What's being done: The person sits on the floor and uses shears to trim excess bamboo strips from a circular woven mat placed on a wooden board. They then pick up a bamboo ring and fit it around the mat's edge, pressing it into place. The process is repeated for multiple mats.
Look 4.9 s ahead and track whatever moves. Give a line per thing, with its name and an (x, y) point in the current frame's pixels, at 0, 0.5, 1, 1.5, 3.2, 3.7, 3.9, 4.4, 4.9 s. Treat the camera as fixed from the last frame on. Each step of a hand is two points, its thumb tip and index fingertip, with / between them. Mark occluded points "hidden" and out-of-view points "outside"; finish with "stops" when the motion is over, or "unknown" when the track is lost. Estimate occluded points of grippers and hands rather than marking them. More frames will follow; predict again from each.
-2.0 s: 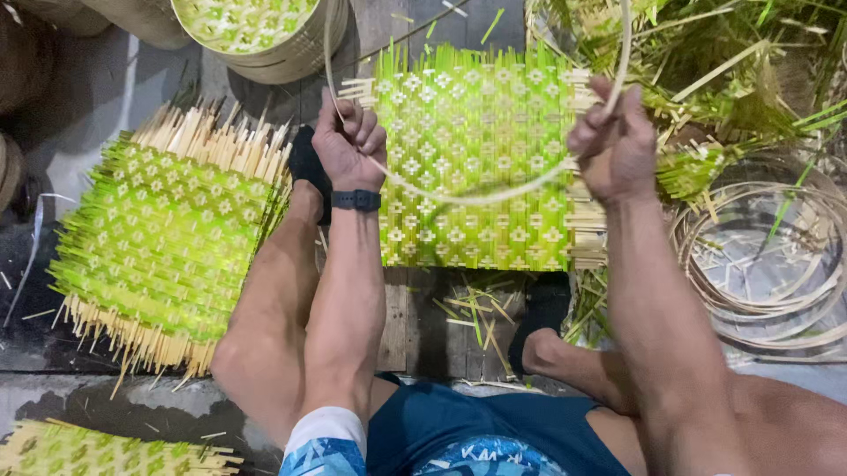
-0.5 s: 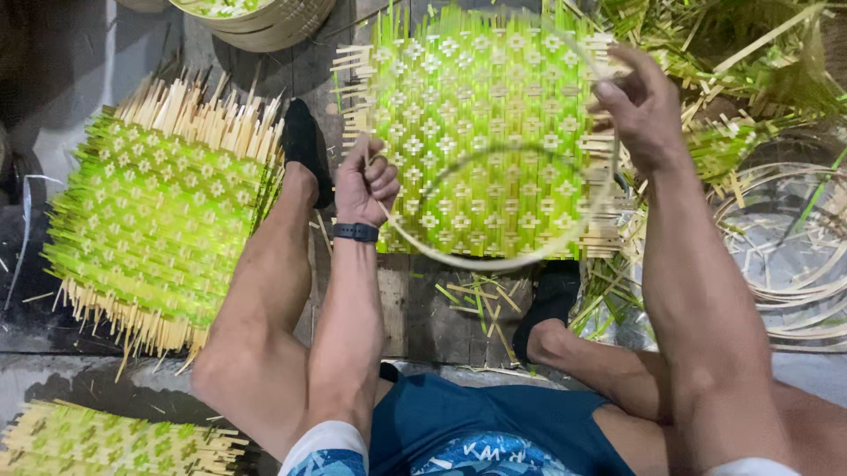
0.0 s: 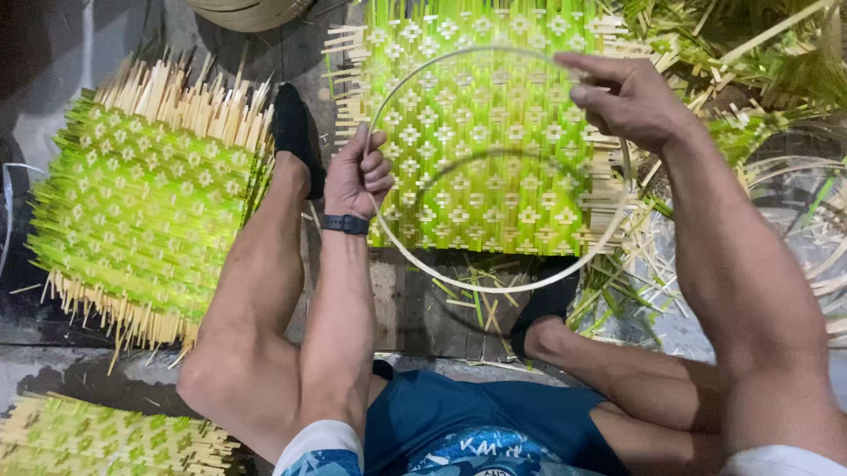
thin bamboo ring: (498, 168) (488, 125) (490, 134) (488, 136) (500, 139) (507, 145) (491, 152) (492, 155) (485, 167)
green woven bamboo mat: (476, 130) (476, 130) (476, 130) (476, 130) (476, 130) (510, 114) (496, 115) (495, 127) (489, 150)
left hand: (357, 128)/(371, 136) (387, 129)/(377, 126) (398, 136)/(390, 131) (400, 140)/(389, 136) unknown
right hand: (578, 101)/(571, 63) (583, 118)/(590, 105) (584, 118)/(586, 108) (581, 121)/(588, 113) (457, 226)/(458, 193) (456, 196)/(459, 177) (517, 72)/(517, 45) (538, 49)/(533, 48) (550, 74)/(548, 102)

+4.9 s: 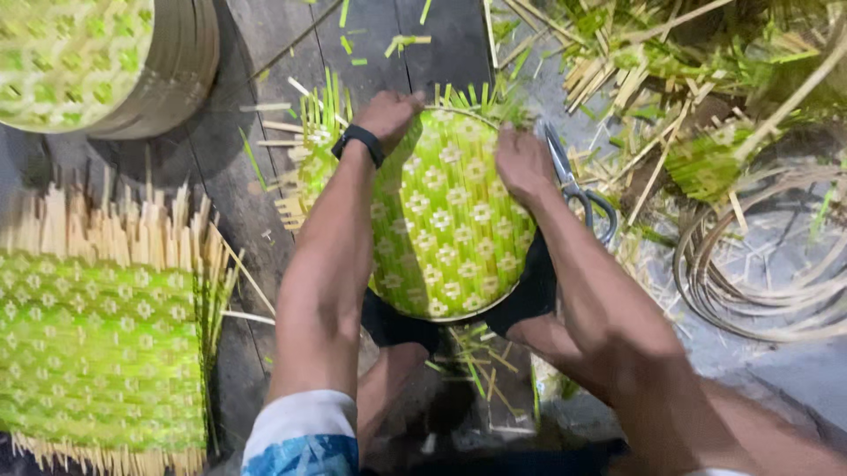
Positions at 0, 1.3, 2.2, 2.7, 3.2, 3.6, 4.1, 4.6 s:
thin bamboo ring: (447, 214) (463, 209) (431, 182) (429, 214) (439, 212) (436, 242) (443, 230) (459, 208)
green woven bamboo mat: (447, 214) (452, 215) (430, 177) (428, 211) (444, 215) (436, 242) (443, 230) (459, 208)
round wooden board: hidden hidden hidden hidden (437, 203) (435, 243) (443, 231) (456, 208)
left hand: (421, 92)/(408, 111) (322, 192)/(325, 198) (260, 214)/(276, 219) (311, 203)/(328, 205) (287, 216)/(306, 206) (417, 277)/(404, 237) (442, 324)/(446, 285) (415, 258)/(413, 243)
right hand: (505, 118)/(507, 142) (346, 148)/(395, 134) (677, 245)/(710, 214) (518, 195)/(527, 208) (606, 185)/(557, 184) (512, 220)/(521, 169) (473, 222)/(437, 179) (485, 219)/(482, 175)

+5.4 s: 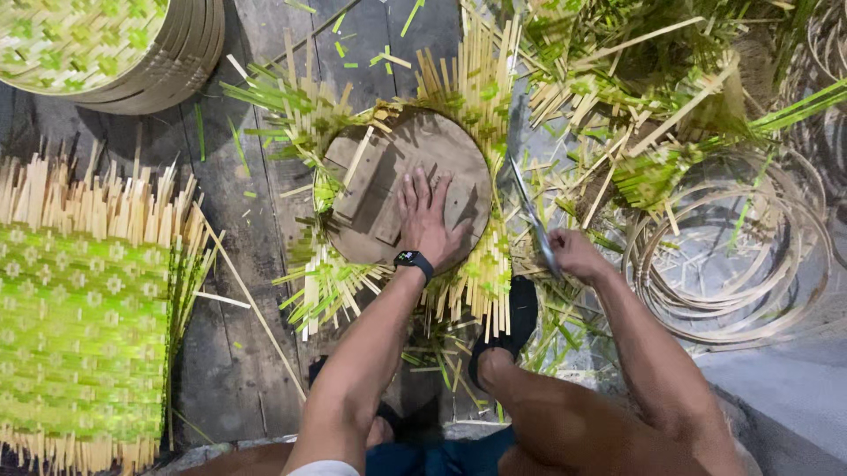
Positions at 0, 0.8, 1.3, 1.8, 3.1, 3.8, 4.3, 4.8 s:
thin bamboo ring: (410, 190) (410, 189) (413, 195) (413, 202) (406, 231) (401, 232) stops
green woven bamboo mat: (410, 190) (410, 189) (413, 195) (413, 202) (403, 230) (399, 232) stops
round wooden board: (409, 190) (408, 189) (412, 194) (413, 202) (406, 231) (401, 232) stops
large metal shears: (535, 222) (513, 191) (527, 174) (514, 202) (509, 194) (467, 172) (481, 182) (481, 174)
left hand: (465, 223)/(444, 171) (446, 240)/(451, 184) (436, 253)/(453, 198) (421, 268)/(452, 215) (428, 234)/(396, 200) (457, 208)/(385, 192) (464, 233)/(394, 188) (457, 263)/(408, 195)
right hand: (537, 257)/(541, 248) (526, 210)/(539, 209) (525, 190)/(546, 181) (516, 196)/(532, 194) (515, 188)/(528, 180) (490, 174)/(508, 178) (498, 178)/(502, 170) (499, 182)/(512, 177)

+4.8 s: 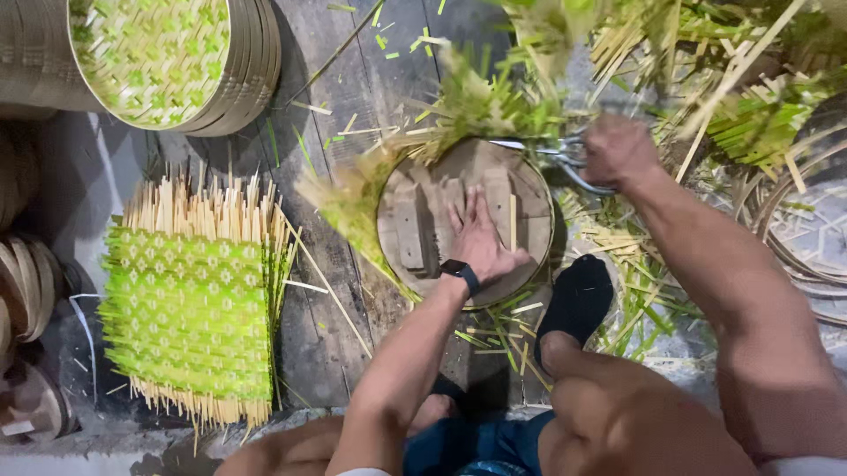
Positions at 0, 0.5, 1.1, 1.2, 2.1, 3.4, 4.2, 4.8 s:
large metal shears: (559, 152) (571, 158) (546, 161) (538, 167) (536, 167) (550, 155) (552, 159) (542, 154)
left hand: (529, 255)/(472, 188) (511, 279)/(487, 202) (495, 283)/(505, 222) (491, 283)/(504, 223) (464, 180)/(409, 216) (526, 225)/(449, 189) (518, 273)/(478, 197) (508, 289)/(492, 209)
right hand: (581, 158)/(598, 150) (576, 168)/(613, 166) (560, 158)/(578, 165) (548, 162)/(566, 160) (564, 180)/(586, 182) (571, 169)/(586, 149) (568, 169)/(594, 158) (562, 166)/(588, 156)

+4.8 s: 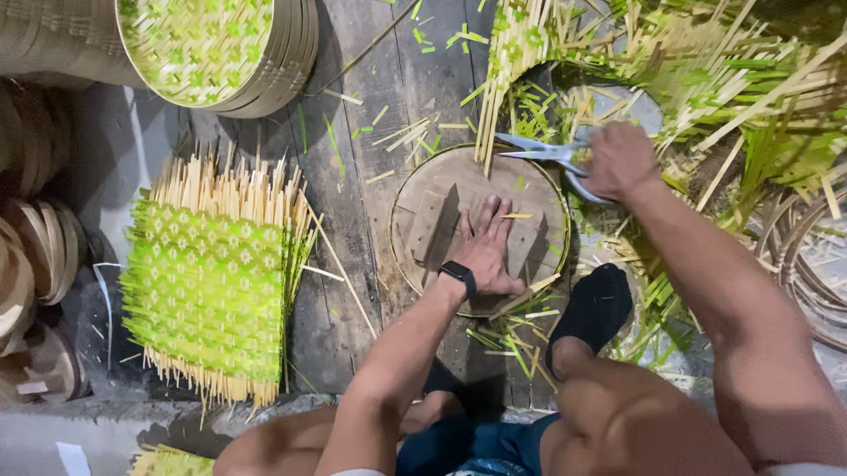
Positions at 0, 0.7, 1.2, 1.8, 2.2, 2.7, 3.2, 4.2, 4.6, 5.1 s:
thin bamboo ring: (480, 230) (484, 232) (484, 232) (484, 232) (484, 232) (489, 225) (499, 224) (502, 185) stops
green woven bamboo mat: (480, 230) (484, 232) (484, 232) (484, 232) (484, 232) (489, 225) (499, 224) (502, 185) stops
round wooden board: (480, 230) (498, 216) (498, 216) (498, 216) (498, 216) (498, 216) (498, 216) (498, 216) (498, 216) (505, 197)
large metal shears: (562, 155) (677, 235) (691, 225) (711, 211) (697, 221) (693, 231) stops
ragged woven bamboo offcut: (589, 59) (589, 59) outside outside hidden hidden hidden hidden hidden hidden
left hand: (519, 289)/(507, 208) (518, 284)/(503, 209) (519, 291)/(506, 226) (525, 290)/(506, 228) (509, 148)/(501, 133) (528, 148)/(513, 145) (444, 165)/(432, 164) (479, 267)/(481, 265) (480, 267)/(478, 272) (420, 209)/(419, 210)
right hand: (580, 168)/(607, 159) (678, 248)/(705, 250) outside (710, 232)/(721, 221) (646, 235)/(665, 219) (571, 210)/(581, 209) (578, 246)/(590, 240) (589, 223)/(595, 219) (590, 215)/(598, 216) (609, 183)/(623, 176)

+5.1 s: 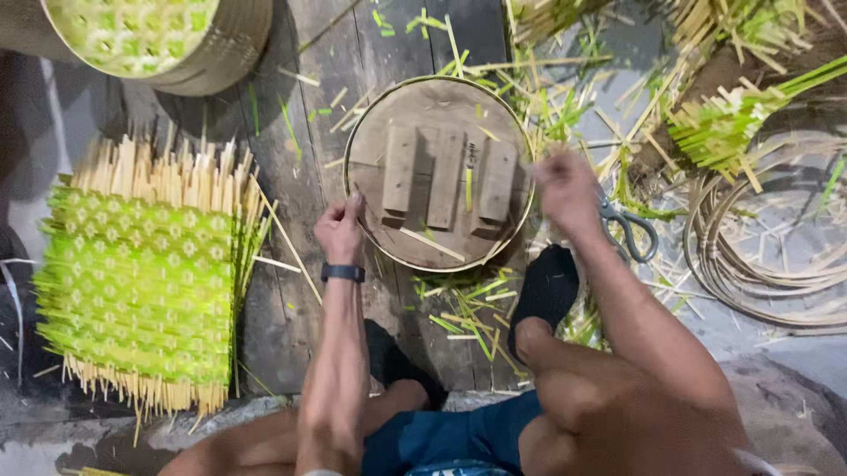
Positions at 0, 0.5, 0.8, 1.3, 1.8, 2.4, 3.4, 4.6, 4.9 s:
thin bamboo ring: (439, 173) (466, 123) (375, 128) (374, 139) (441, 161) (437, 155) (444, 153) (445, 155) (432, 143)
green woven bamboo mat: (439, 173) (459, 117) (375, 128) (374, 139) (441, 161) (437, 155) (444, 153) (445, 155) (432, 143)
round wooden board: (439, 173) (482, 166) (551, 239) (499, 170) hidden hidden hidden hidden hidden
left hand: (357, 193)/(356, 195) (386, 173)/(374, 142) (269, 126)/(275, 119) (246, 126)/(267, 166) (380, 148)/(349, 125) (494, 255)/(497, 227) (490, 269)/(494, 236) (475, 275)/(484, 241) (437, 266)/(449, 234)
right hand: (534, 166)/(547, 161) (506, 190)/(498, 168) (623, 244)/(580, 222) (544, 198)/(509, 204) (550, 161)/(560, 164) (554, 101)/(571, 74) (570, 103)/(579, 91) (605, 78)/(605, 85) (647, 112)/(656, 111)

